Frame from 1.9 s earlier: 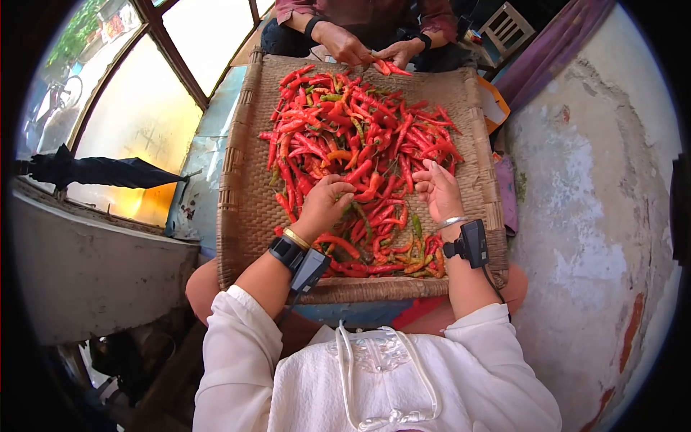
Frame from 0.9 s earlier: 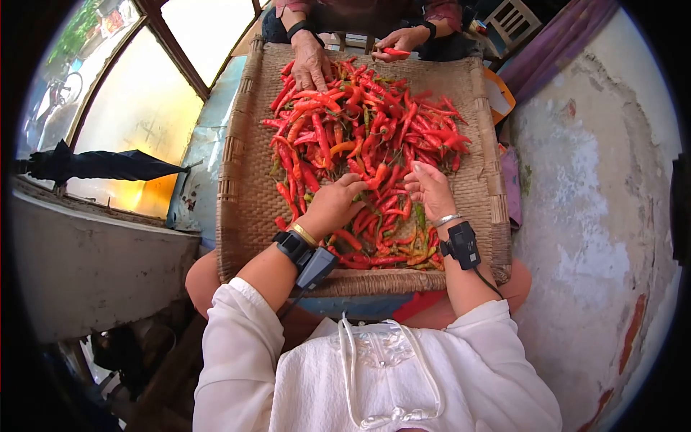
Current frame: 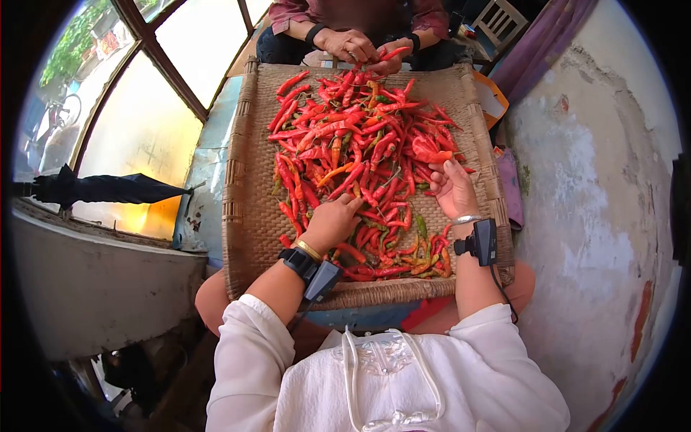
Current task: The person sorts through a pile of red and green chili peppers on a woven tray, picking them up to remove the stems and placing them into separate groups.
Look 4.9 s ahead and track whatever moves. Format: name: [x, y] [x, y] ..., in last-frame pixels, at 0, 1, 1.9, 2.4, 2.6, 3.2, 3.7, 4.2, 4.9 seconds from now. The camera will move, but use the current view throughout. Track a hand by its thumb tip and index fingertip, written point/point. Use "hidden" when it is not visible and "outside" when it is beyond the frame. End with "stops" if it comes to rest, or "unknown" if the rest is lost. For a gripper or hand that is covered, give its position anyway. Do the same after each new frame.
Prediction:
green chili pepper: hidden hidden hidden hidden hidden [366, 214] [382, 208] [446, 134] [446, 134]
left hand: [355, 218]/[360, 201] [351, 198]/[346, 190] [333, 204]/[332, 194] [354, 232]/[348, 219] [354, 238]/[348, 224] [363, 225]/[357, 221] [368, 215]/[367, 202] [360, 226]/[360, 214] [363, 217]/[364, 200]
right hand: [449, 160]/[442, 155] [421, 175]/[417, 174] [375, 239]/[367, 219] [383, 225]/[372, 206] [395, 209]/[384, 193] [403, 190]/[403, 181] [403, 196]/[401, 198] [394, 196]/[397, 185] [445, 162]/[431, 163]

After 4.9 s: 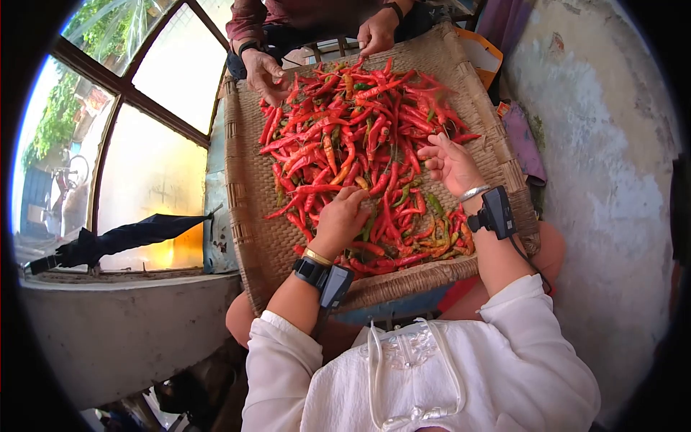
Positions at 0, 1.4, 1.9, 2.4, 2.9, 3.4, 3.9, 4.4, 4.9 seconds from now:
left hand: [368, 211]/[365, 193] [374, 226]/[372, 216] [380, 220]/[372, 213] [371, 218]/[368, 210] [364, 211]/[362, 202] [338, 187]/[333, 178] [344, 146]/[326, 114] [338, 170]/[338, 153] [357, 216]/[356, 201]
right hand: [440, 135]/[428, 138] [398, 171]/[396, 158] [405, 183]/[401, 182] [432, 139]/[438, 123] [399, 207]/[400, 196] [402, 211]/[402, 198] [401, 215]/[401, 201] [401, 215]/[400, 200] [388, 213]/[388, 200]

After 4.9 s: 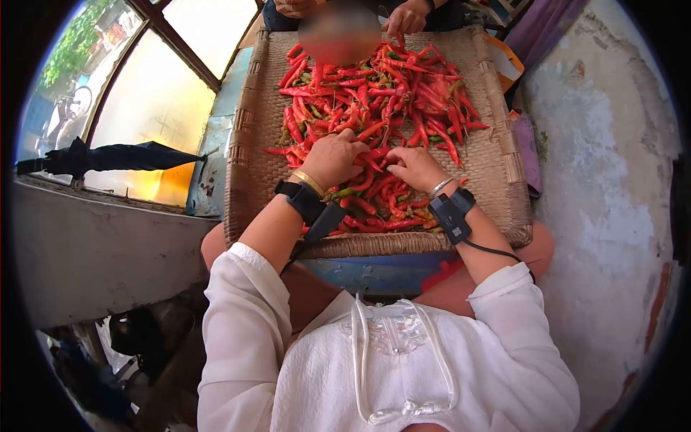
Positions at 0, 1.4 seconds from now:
left hand: [360, 166]/[362, 151] [355, 162]/[361, 171]
right hand: [390, 171]/[392, 161] [406, 145]/[402, 151]

